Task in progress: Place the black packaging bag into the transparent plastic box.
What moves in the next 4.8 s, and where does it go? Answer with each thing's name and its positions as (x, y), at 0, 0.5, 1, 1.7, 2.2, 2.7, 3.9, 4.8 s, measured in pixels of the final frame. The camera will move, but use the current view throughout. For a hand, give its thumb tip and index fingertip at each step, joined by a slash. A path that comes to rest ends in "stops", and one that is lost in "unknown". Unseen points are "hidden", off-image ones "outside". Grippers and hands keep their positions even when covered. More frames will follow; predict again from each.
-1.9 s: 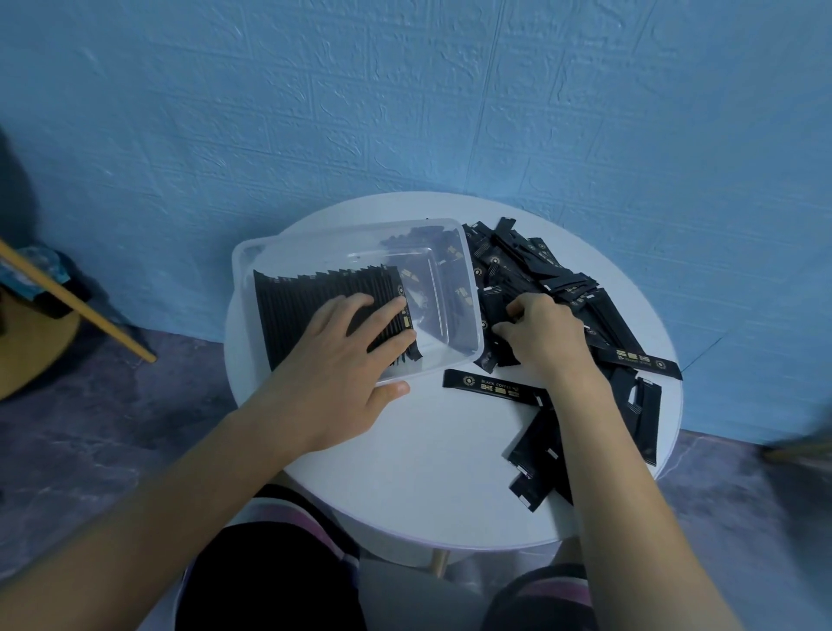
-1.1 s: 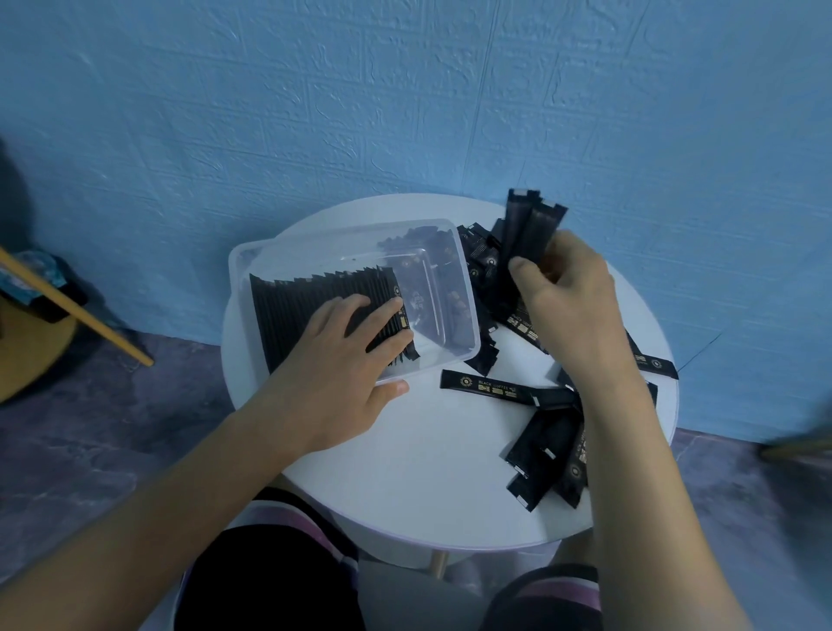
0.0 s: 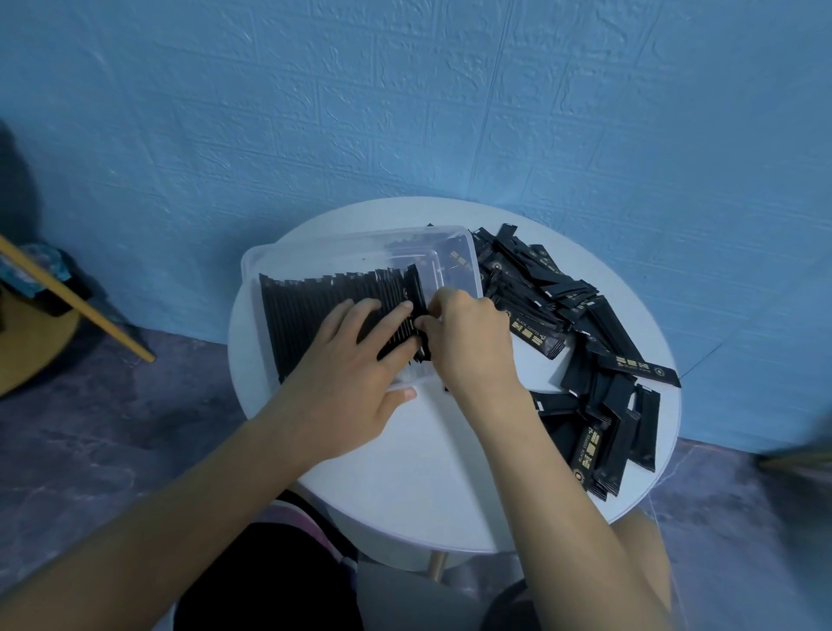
bunch of black packets: hidden hidden hidden hidden hidden (512, 341) (435, 297) (428, 302)
right hand: (421, 313)/(434, 318) (438, 314)/(425, 318) (443, 317)/(424, 316) (457, 311)/(438, 321) (480, 344)/(490, 321) (512, 345)/(513, 339) (436, 302)/(450, 293) (430, 310)/(444, 300)

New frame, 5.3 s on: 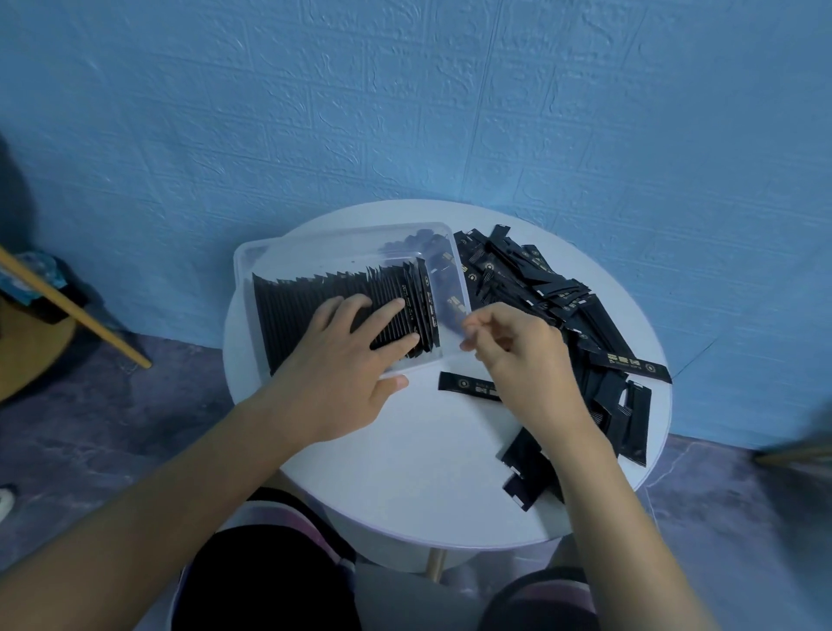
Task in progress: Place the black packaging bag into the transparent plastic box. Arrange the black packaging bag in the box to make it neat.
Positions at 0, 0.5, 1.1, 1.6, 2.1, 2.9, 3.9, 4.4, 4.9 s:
black packets with gold print: hidden (486, 384) (486, 321) (505, 289) (435, 283) (436, 302) (438, 303) (440, 306) (447, 309)
left hand: (396, 377)/(398, 345) (396, 372)/(398, 342) (394, 376)/(398, 343) (395, 376)/(397, 344) (400, 381)/(401, 346) (402, 385)/(401, 348) (402, 386)/(404, 349) (396, 385)/(400, 355) (393, 386)/(404, 366)
right hand: (478, 329)/(465, 333) (482, 384)/(478, 358) (471, 330)/(474, 324) (496, 291)/(518, 308) (442, 298)/(453, 299) (443, 316)/(449, 309) (447, 326)/(438, 321) (449, 322)/(449, 332) (459, 317)/(471, 299)

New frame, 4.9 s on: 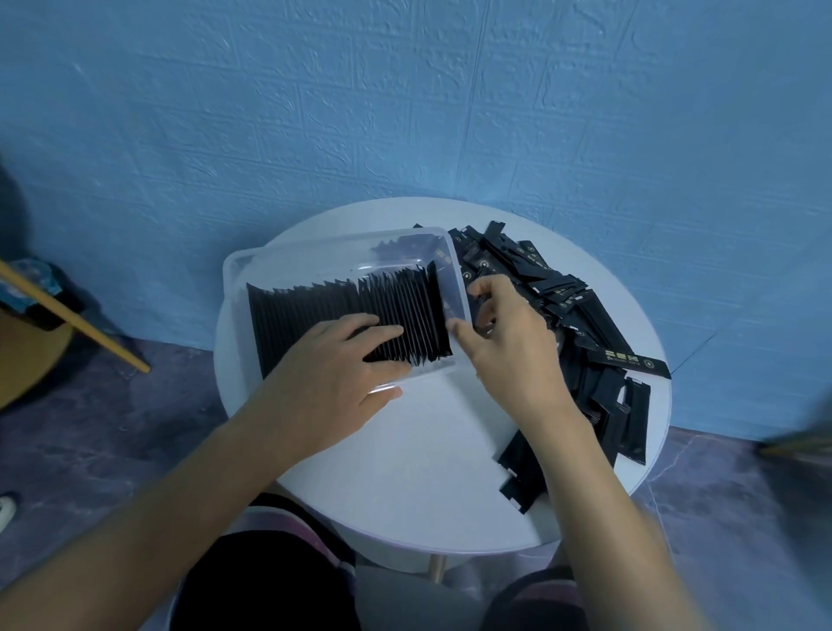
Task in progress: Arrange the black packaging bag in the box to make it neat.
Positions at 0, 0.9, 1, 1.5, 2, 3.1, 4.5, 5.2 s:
transparent plastic box: (350, 308) (387, 342) (387, 342) (396, 362) (413, 366) (430, 368) stops
bunch of black packets: hidden hidden hidden (512, 312) (513, 254) (367, 368) (335, 371) (333, 369)
left hand: (387, 388)/(398, 367) (305, 328)/(293, 284) (306, 330)/(292, 282) (305, 357)/(290, 300) (304, 366)/(307, 309) (319, 376)/(320, 322) (366, 430)/(347, 404) (355, 402)/(338, 411)
right hand: (452, 317)/(464, 298) (513, 318)/(522, 294) (515, 328)/(519, 293) (505, 320)/(506, 313) (508, 258)/(499, 252) (359, 360)/(370, 354) (348, 368)/(332, 343) (448, 301)/(460, 287)

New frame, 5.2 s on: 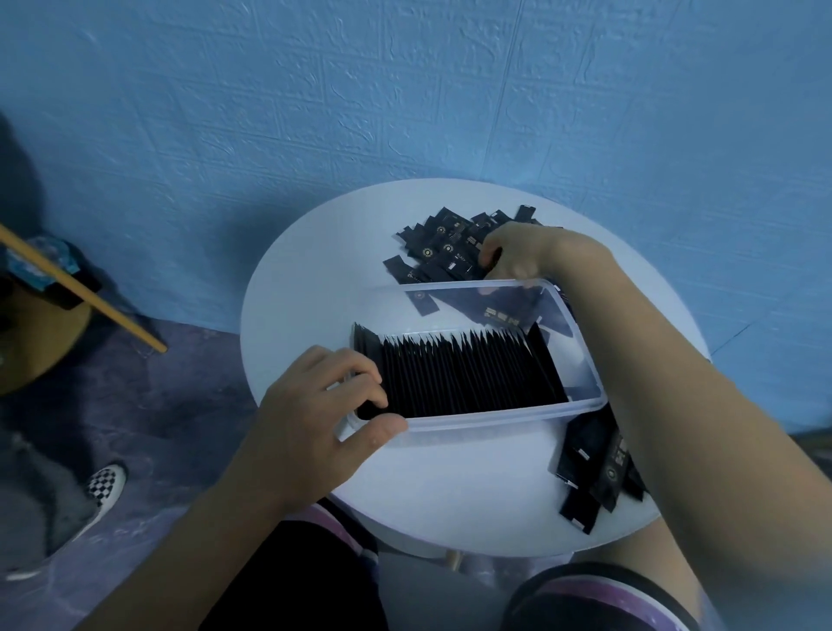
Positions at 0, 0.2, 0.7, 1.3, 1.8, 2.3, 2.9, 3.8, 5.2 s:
bunch of black packets: hidden (488, 266) (475, 220) (400, 356) (390, 357) (385, 364) (387, 364) (380, 356) (387, 358)
left hand: (395, 398)/(373, 404) (391, 398)/(373, 408) (390, 398)/(371, 410) (400, 393)/(381, 402) (405, 402)/(404, 386) (407, 406)/(406, 396) (407, 401)/(401, 400) (410, 401)/(406, 399) (404, 393)/(392, 404)
right hand: (481, 290)/(493, 275) (481, 294)/(486, 277) (465, 221)/(473, 208) (379, 343)/(401, 337) (389, 349)/(388, 313) (370, 347)/(371, 332) (375, 346)/(373, 334) (372, 351)/(371, 325) (472, 279)/(475, 268)

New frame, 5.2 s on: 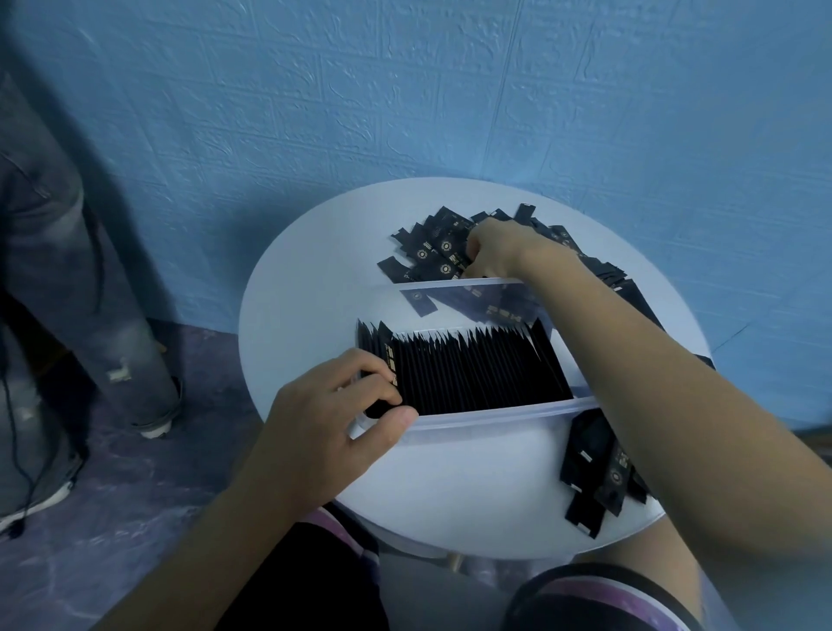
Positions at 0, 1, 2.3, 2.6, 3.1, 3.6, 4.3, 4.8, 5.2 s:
transparent plastic box: (469, 358) (489, 363) (486, 366) (483, 363) (483, 363) (485, 365) stops
bunch of black packets: (478, 271) (414, 362) (409, 370) hidden hidden hidden hidden hidden hidden
bunch of black packets: hidden hidden hidden hidden hidden (459, 276) (439, 217) (435, 359) (424, 364)
left hand: (403, 396)/(392, 406) (417, 408)/(407, 403) (421, 408)/(419, 407) (419, 408)/(417, 410) (421, 405)/(416, 408) (421, 406)/(417, 408) (422, 406)/(417, 409) (425, 412)/(420, 412) (419, 413)/(427, 402)
right hand: (471, 279)/(475, 268) (403, 365)/(426, 361) (431, 301)/(419, 303) (444, 272)/(446, 271) (463, 286)/(455, 283) (451, 304)/(472, 301) (443, 229)/(452, 221) (422, 369)/(441, 362) (407, 361)/(440, 389)

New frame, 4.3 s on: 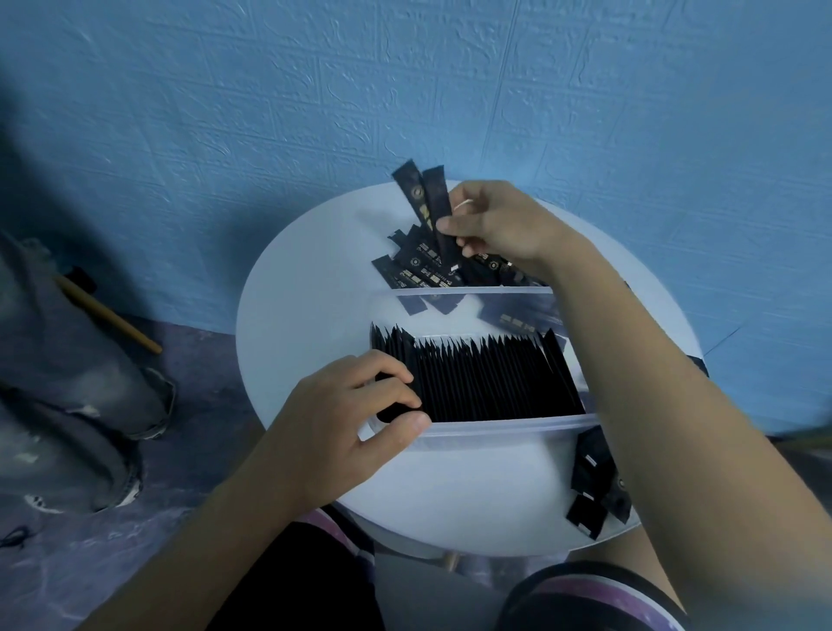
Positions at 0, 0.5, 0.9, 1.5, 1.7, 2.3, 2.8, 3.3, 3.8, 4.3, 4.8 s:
transparent plastic box: (485, 366) (486, 367) (485, 366) (486, 368) (485, 369) (485, 366) (486, 366) (486, 366) (480, 368) (467, 369) (438, 370)
bunch of black packets: (435, 219) (431, 359) (421, 363) (418, 372) (420, 375) (418, 375) (419, 374) hidden hidden hidden hidden
small heap of black packets: (598, 476) (598, 476) (598, 476) (598, 476) (598, 476) (598, 476) (598, 476) (598, 476) (598, 476) (612, 463) (580, 412)
left hand: (418, 404)/(413, 408) (421, 410)/(416, 410) (415, 411)/(423, 401) (418, 416)/(420, 400) (423, 419)/(408, 392) (424, 417)/(413, 385) (427, 421)/(417, 393) (423, 423)/(412, 393) (445, 419)/(417, 400) (422, 415)/(397, 400) (385, 415)/(364, 402)
right hand: (439, 230)/(448, 223) (418, 368)/(437, 362) (403, 360)/(436, 388) (421, 368)/(414, 321) (426, 374)/(410, 330) (420, 372)/(422, 340) (416, 368)/(414, 340) (429, 382)/(440, 367) (473, 355)/(478, 360) (583, 397)/(609, 357) (538, 354)/(554, 337)

